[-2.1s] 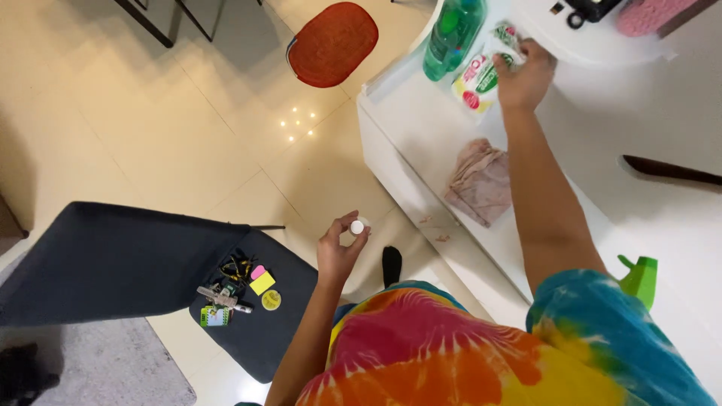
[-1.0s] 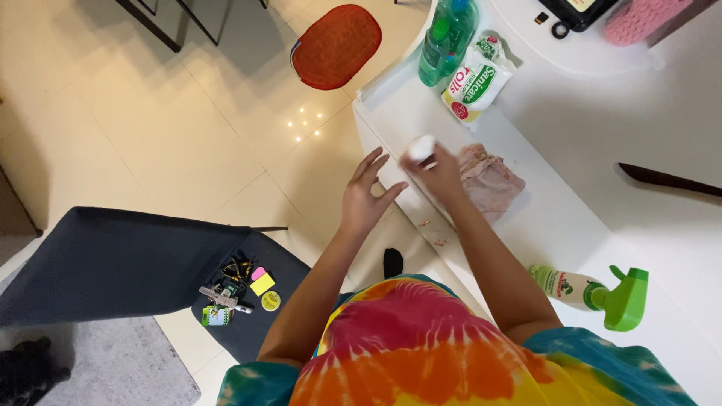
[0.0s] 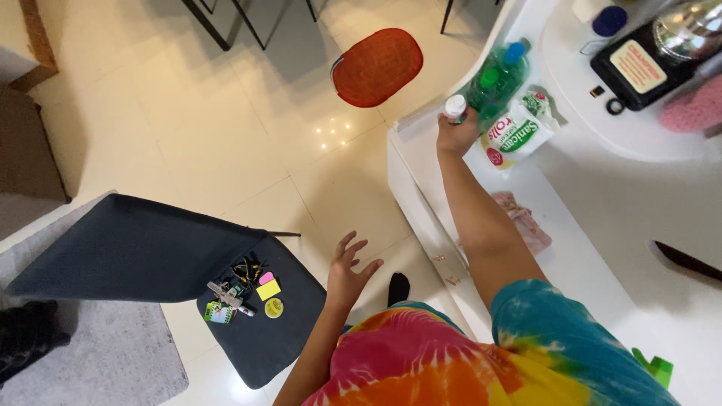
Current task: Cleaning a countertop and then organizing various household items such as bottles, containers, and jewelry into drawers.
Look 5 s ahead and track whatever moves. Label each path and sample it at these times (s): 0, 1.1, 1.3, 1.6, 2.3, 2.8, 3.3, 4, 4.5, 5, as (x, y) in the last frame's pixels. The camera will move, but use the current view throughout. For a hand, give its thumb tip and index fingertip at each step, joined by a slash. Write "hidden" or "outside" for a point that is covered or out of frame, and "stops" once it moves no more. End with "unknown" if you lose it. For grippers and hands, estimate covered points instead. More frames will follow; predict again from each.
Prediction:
small white bottle with red label: (455, 109) (440, 115) stops
small green bottle with yellow cap: (236, 291) (236, 291) (236, 291) (236, 291) (236, 291) (225, 289) (220, 290) (414, 195) (468, 135) (471, 128)
left hand: (381, 261)/(366, 241) (317, 279)/(311, 272) (282, 298)/(282, 294) (259, 318)/(260, 316) (216, 305)/(213, 304) (209, 301)/(210, 302) (212, 301)/(204, 297) (327, 260)/(322, 249) (357, 264)/(352, 250) (364, 262)/(359, 247)
right hand: (439, 113)/(462, 105) (326, 240)/(328, 231) (246, 300)/(246, 293) (198, 326)/(198, 322) (238, 307)/(236, 302) (240, 304)/(238, 300) (223, 297)/(213, 284) (412, 200)/(413, 199) (460, 137)/(469, 132) (459, 136)/(477, 125)

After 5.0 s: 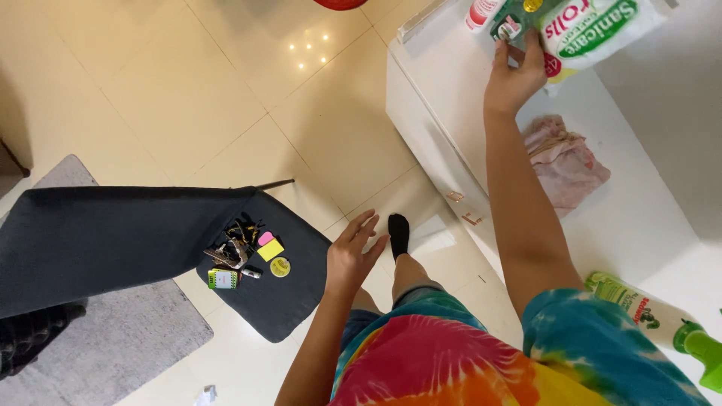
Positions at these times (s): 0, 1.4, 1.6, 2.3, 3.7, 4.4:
green and white card pack: (223, 279) (223, 279) (223, 279) (229, 273) outside outside
left hand: (385, 235)/(376, 218) (251, 297)/(253, 297) (235, 296)/(240, 297) (238, 272)/(239, 281) outside outside
right hand: (499, 40)/(527, 19) (273, 278)/(271, 272) (262, 278)/(260, 273) (257, 277)/(256, 274) outside outside

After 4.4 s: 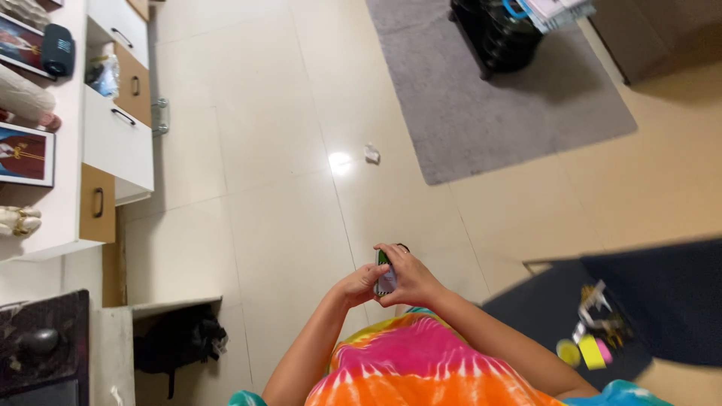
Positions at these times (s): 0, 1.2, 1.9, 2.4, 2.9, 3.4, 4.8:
green and white card pack: (386, 274) (199, 8) outside (128, 19) (143, 36) (146, 20) hidden
white cabinet door: hidden (118, 19) (118, 19) (118, 19) (134, 12) outside outside
left hand: (386, 263)/(397, 273) (199, 17)/(201, 22) outside (128, 21)/(132, 25) (142, 35)/(147, 39) (144, 20)/(150, 26) (151, 29)/(157, 41)
right hand: (381, 299)/(375, 249) (205, 2)/(209, 11) outside (119, 6)/(118, 10) (139, 29)/(143, 28) outside (139, 38)/(142, 42)

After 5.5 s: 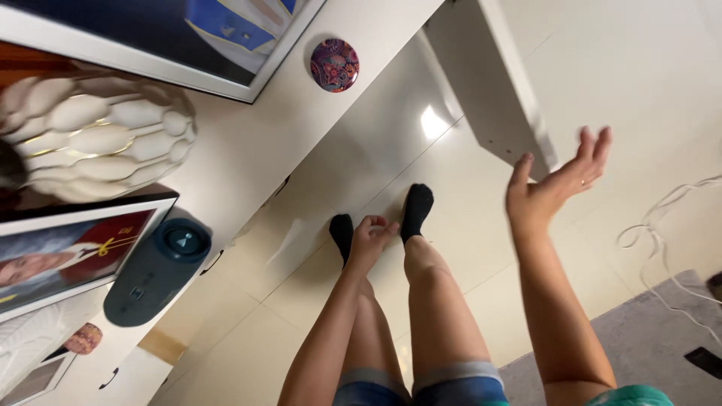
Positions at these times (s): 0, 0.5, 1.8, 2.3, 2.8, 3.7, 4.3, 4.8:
white cabinet door: (494, 85) (399, 98) (346, 100) (346, 100) (346, 100) hidden hidden hidden
left hand: (397, 224)/(386, 224) (353, 296)/(356, 292) (312, 331)/(314, 319) outside outside outside outside outside
right hand: (523, 156)/(569, 136) (378, 215)/(375, 184) (314, 214)/(304, 171) outside outside outside outside outside

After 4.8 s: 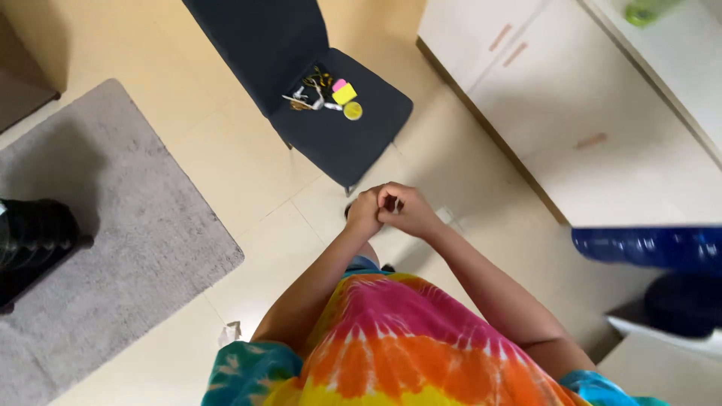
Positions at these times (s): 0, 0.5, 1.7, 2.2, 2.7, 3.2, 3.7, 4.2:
gold wristwatch: (298, 105) (298, 105) (298, 105) (298, 105) (297, 102) (297, 91) (340, 81) (369, 38)
white and black strap: (310, 105) (310, 105) (316, 103) (330, 119) stops
left hand: (387, 208)/(390, 202) (364, 110)/(364, 106) (316, 105)/(315, 99) (333, 118)/(332, 112) (302, 99)/(302, 104) (298, 93)/(296, 95) (335, 67)/(330, 63) (369, 34)/(356, 33)
right hand: (379, 216)/(383, 207) (357, 93)/(357, 85) (321, 73)/(314, 74) (309, 80)/(306, 79) (298, 83)/(299, 82) (313, 79)/(308, 76) (332, 83)/(329, 94) (362, 37)/(354, 28)

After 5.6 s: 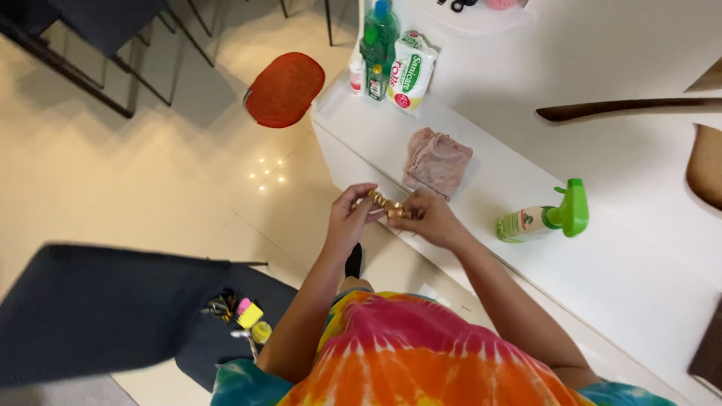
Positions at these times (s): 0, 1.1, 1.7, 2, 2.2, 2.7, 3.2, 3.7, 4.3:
gold wristwatch: (387, 205) outside (504, 227) outside outside outside outside outside outside
left hand: (369, 199)/(374, 189) (418, 9)/(418, 6) (487, 217)/(495, 211) (538, 391)/(548, 381) outside outside outside outside outside
right hand: (392, 226)/(399, 219) (428, 25)/(443, 17) (490, 246)/(481, 247) outside outside outside outside outside outside

